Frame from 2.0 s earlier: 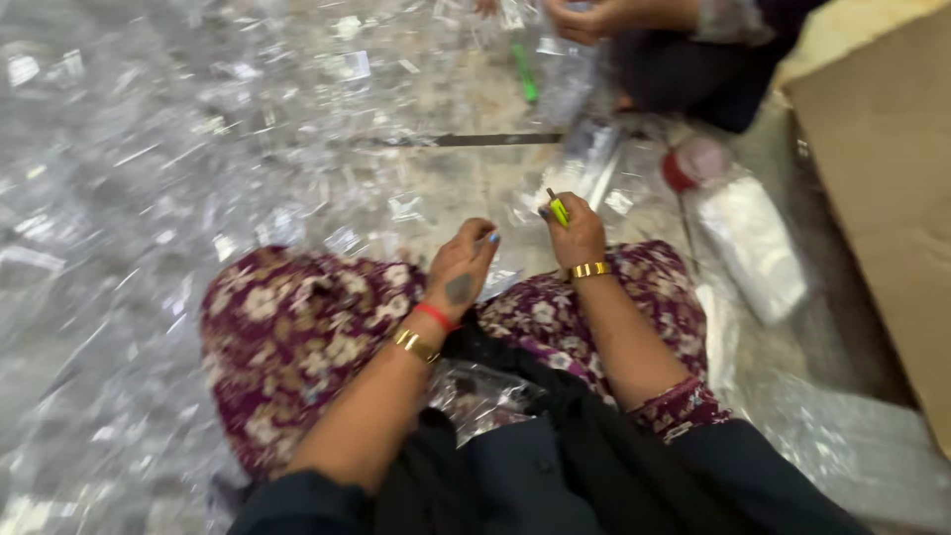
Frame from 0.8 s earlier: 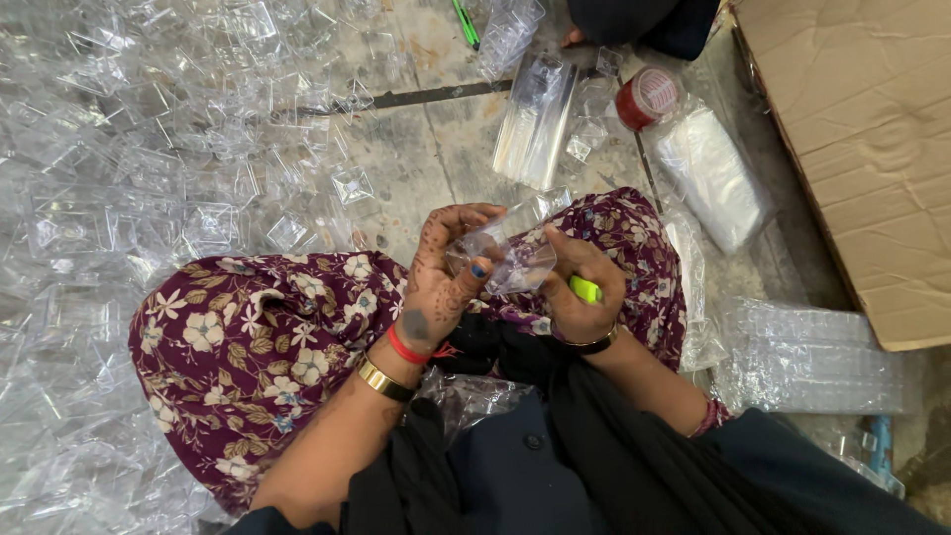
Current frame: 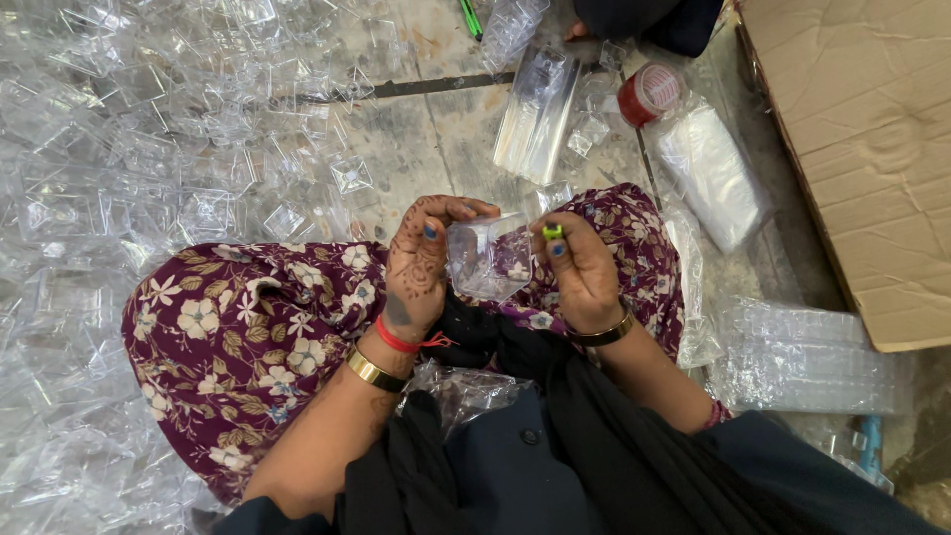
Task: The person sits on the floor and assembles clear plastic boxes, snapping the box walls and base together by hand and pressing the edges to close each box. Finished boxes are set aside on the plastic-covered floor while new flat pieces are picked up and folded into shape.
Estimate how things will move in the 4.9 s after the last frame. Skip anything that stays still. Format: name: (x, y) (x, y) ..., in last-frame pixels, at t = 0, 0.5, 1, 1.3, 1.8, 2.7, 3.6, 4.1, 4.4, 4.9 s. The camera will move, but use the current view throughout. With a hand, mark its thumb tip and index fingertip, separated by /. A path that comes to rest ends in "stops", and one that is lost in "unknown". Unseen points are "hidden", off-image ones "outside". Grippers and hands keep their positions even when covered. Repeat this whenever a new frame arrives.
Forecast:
yellow-green utility knife: (553, 233) (551, 223) (548, 220) (547, 238) (603, 207) (577, 215) (572, 236) (584, 244) (603, 222) (585, 225)
clear plastic box: (490, 257) (498, 249) (500, 231) (499, 224) (535, 215) (517, 240) (512, 234) (513, 237) (521, 235) (521, 234)
left hand: (434, 224)/(467, 215) (452, 198)/(484, 202) (457, 172)/(483, 182) (457, 166)/(484, 176) (526, 237)/(522, 157) (527, 269)/(517, 178) (515, 263)/(498, 172) (508, 240)/(508, 177) (520, 268)/(504, 200) (535, 270)/(502, 211)
right hand: (554, 242)/(538, 226) (519, 295)/(546, 218) (516, 266)/(550, 221) (524, 250)/(548, 237) (577, 239)/(569, 176) (558, 272)/(567, 211) (549, 258)/(575, 243) (560, 265)/(582, 247) (585, 237)/(588, 232) (547, 266)/(579, 228)

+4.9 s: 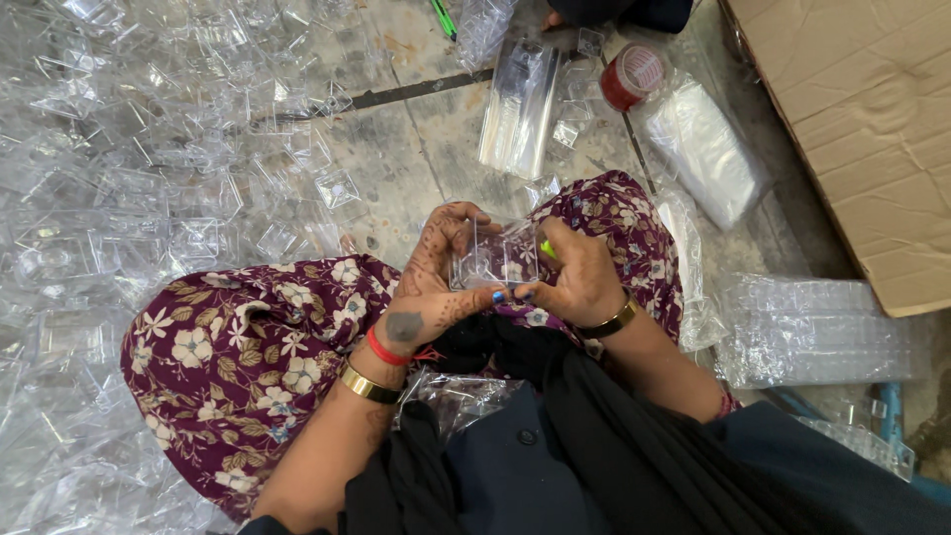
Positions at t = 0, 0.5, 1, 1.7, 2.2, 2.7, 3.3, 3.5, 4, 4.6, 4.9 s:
yellow-green utility knife: (548, 250) (560, 263) (566, 253) (540, 268) (566, 166) (541, 184) (607, 96) (559, 128) (527, 138) (599, 239) (600, 218)
clear plastic box: (498, 257) (503, 251) (501, 261) (489, 242) (417, 223) (448, 219) (448, 219) (448, 219) (448, 219) hidden hidden
left hand: (504, 298)/(470, 249) (502, 276)/(477, 220) (498, 273)/(512, 211) (513, 276)/(481, 190) (463, 210)/(395, 170) (509, 205)/(475, 173) (493, 197)/(439, 154) (480, 199)/(428, 158) (426, 209)/(378, 160) (460, 209)/(469, 143) (465, 224)/(479, 156)
right hand: (515, 293)/(547, 250) (534, 269)/(557, 267) (537, 275)/(555, 255) (519, 270)/(541, 274) (607, 94)/(575, 133) (552, 124)/(533, 155) (588, 84)/(599, 81) (552, 146)/(570, 134) (509, 165)/(540, 137) (534, 261)/(557, 189) (537, 237)/(563, 192)

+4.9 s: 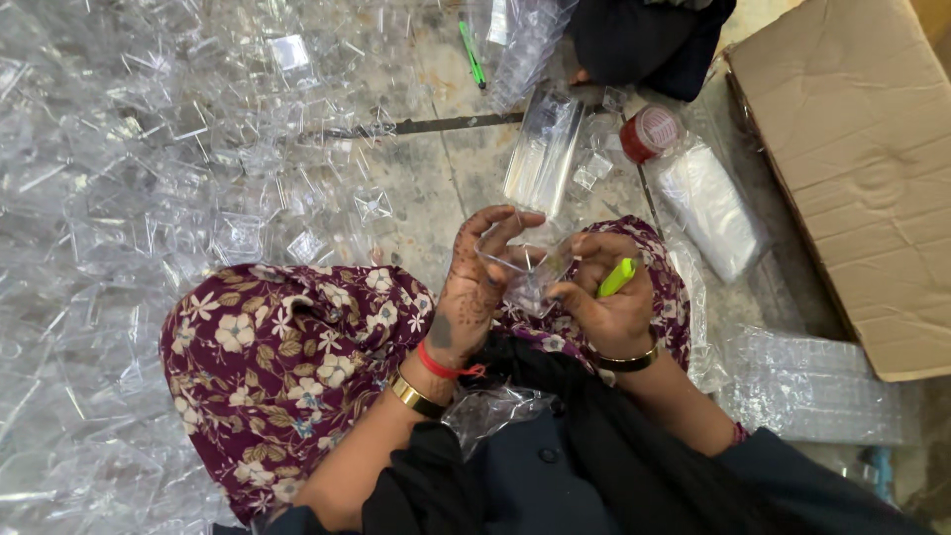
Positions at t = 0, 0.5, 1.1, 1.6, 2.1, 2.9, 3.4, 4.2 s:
yellow-green utility knife: (617, 276) (632, 308) (588, 274) (625, 287) (644, 275) (611, 277) (603, 283) (626, 277)
clear plastic box: (526, 267) (535, 272) (522, 264) (565, 279) (571, 277) (569, 285) (562, 281) (579, 272)
left hand: (494, 272)/(509, 207) (511, 270)/(509, 220) (484, 252)/(504, 221) (576, 313)/(547, 222) (560, 300)/(554, 218) (583, 334)/(562, 242) (579, 322)/(556, 236) (592, 317)/(564, 224)
right hand: (555, 288)/(584, 248) (581, 318)/(588, 283) (596, 287)/(577, 275) (608, 310)/(621, 237) (637, 278)/(627, 248) (606, 334)/(599, 279) (588, 313)/(597, 290) (605, 330)/(617, 275)

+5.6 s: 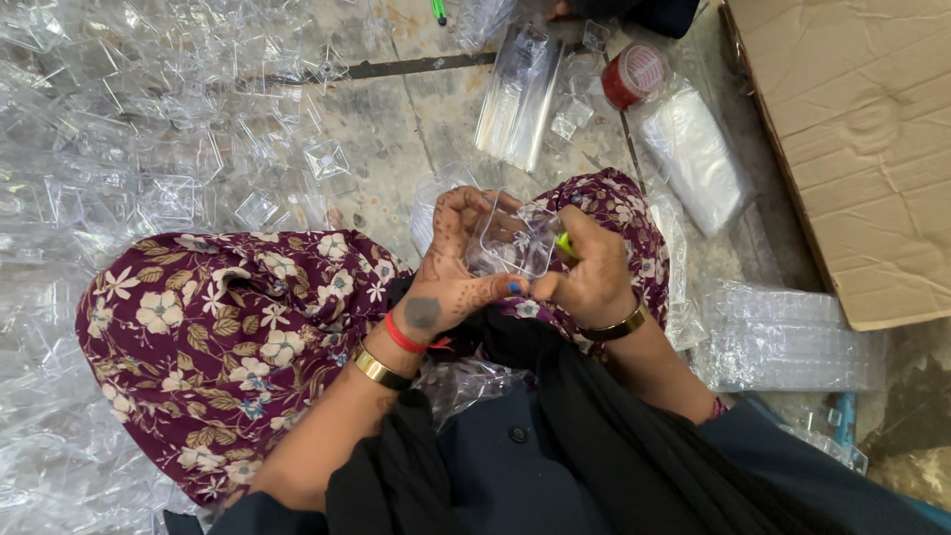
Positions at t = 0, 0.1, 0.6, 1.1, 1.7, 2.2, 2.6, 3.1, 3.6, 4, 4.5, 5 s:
yellow-green utility knife: (565, 244) (560, 240) (560, 253) (568, 262) (583, 265) (578, 259) (594, 238) (570, 178) (565, 162) (561, 181) (586, 191) (479, 233)
clear plastic box: (514, 242) (509, 242) (507, 235) (499, 235) (475, 208) (456, 182) stops
clear plastic box: hidden hidden hidden hidden hidden hidden hidden hidden (353, 103) (369, 92) (364, 181) (379, 226)
left hand: (523, 288)/(490, 205) (520, 284)/(488, 207) (507, 262)/(482, 201) (516, 249)/(495, 177) (466, 221)/(452, 163) (481, 211)/(429, 167) (502, 213)/(436, 155) (355, 84)/(312, 40) (367, 149)/(368, 128) (381, 126)/(342, 91) (329, 237)/(326, 121) (285, 197)/(337, 169)
right hand: (535, 285)/(561, 246) (528, 288)/(556, 243) (541, 260)/(548, 259) (534, 247)/(542, 217) (544, 242)/(553, 225) (540, 239)/(547, 225) (566, 218)/(566, 201) (570, 135)/(568, 136) (559, 128)/(558, 125) (564, 140)/(553, 140) (601, 155)/(599, 128) (463, 238)/(469, 228)

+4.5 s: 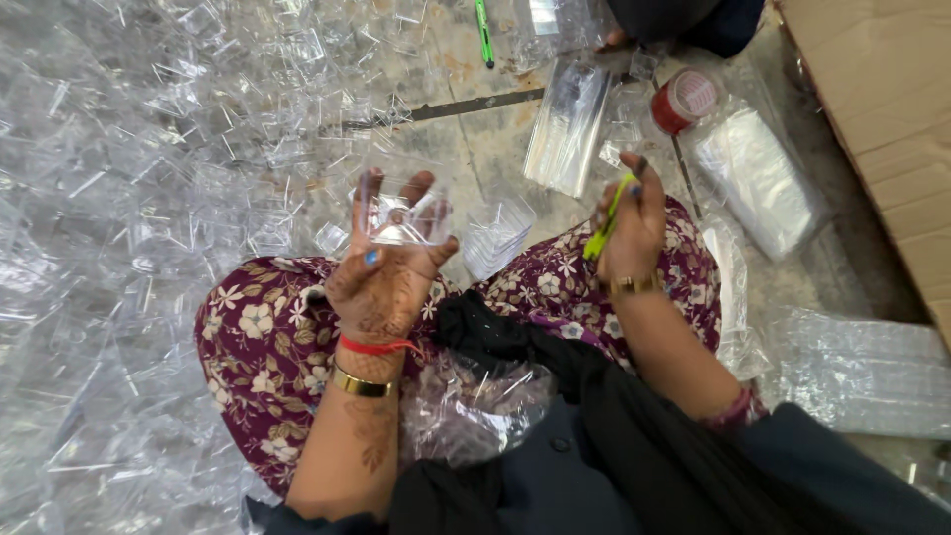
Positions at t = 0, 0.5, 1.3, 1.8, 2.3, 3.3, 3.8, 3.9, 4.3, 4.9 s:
yellow-green utility knife: (612, 215) (498, 254) (480, 232) (477, 268) (505, 246) (499, 283) (506, 266) (504, 254) (498, 255) (505, 277)
clear plastic box: (401, 213) (457, 258) (465, 251) (460, 241) (473, 267) (468, 258) (469, 277) (466, 279) (466, 269) (466, 267)
left hand: (372, 257)/(374, 166) (342, 226)/(383, 203) (360, 217)/(389, 210) (347, 225)/(384, 213) (421, 307)/(413, 202) (430, 302)/(408, 207) (437, 318)/(402, 242) (437, 320)/(401, 248) (434, 310)/(402, 255) (420, 276)/(414, 209)
right hand: (625, 182)/(623, 157) (485, 259)/(490, 250) (442, 286)/(485, 224) (443, 273)/(485, 253) (459, 320)/(505, 238) (460, 290)/(505, 274) (465, 336)/(506, 257) (457, 330)/(501, 247) (454, 299)/(500, 245) (464, 298)/(501, 278)

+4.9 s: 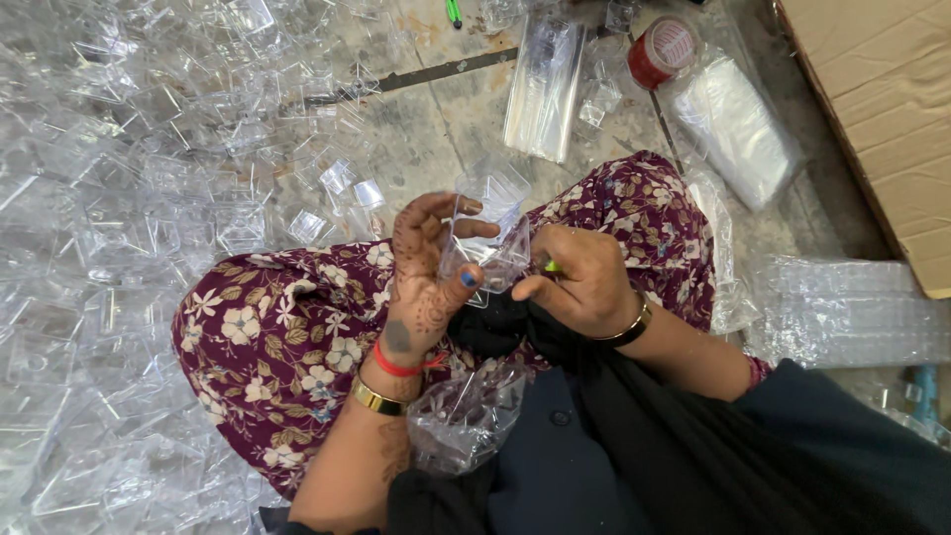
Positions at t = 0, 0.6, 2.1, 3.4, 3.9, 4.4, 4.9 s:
yellow-green utility knife: (551, 266) (563, 279) (583, 263) (587, 176) (599, 173) (635, 184) (635, 199)
clear plastic box: (487, 253) (471, 255) (510, 255) (486, 187) stops
clear plastic box: (367, 195) (367, 195) (367, 195) hidden (387, 129) (388, 140) (412, 234)
left hand: (478, 276)/(457, 206) (475, 250)/(466, 214) (494, 300)/(487, 268) (441, 104)/(397, 74) (411, 172)/(411, 141) (418, 140)/(350, 126) (350, 242)/(388, 141)
right hand: (515, 292)/(544, 266) (523, 275)/(521, 221) (537, 286)/(556, 224) (573, 149)/(566, 137) (590, 138)/(584, 135) (654, 149)/(649, 130) (656, 169)/(634, 169)

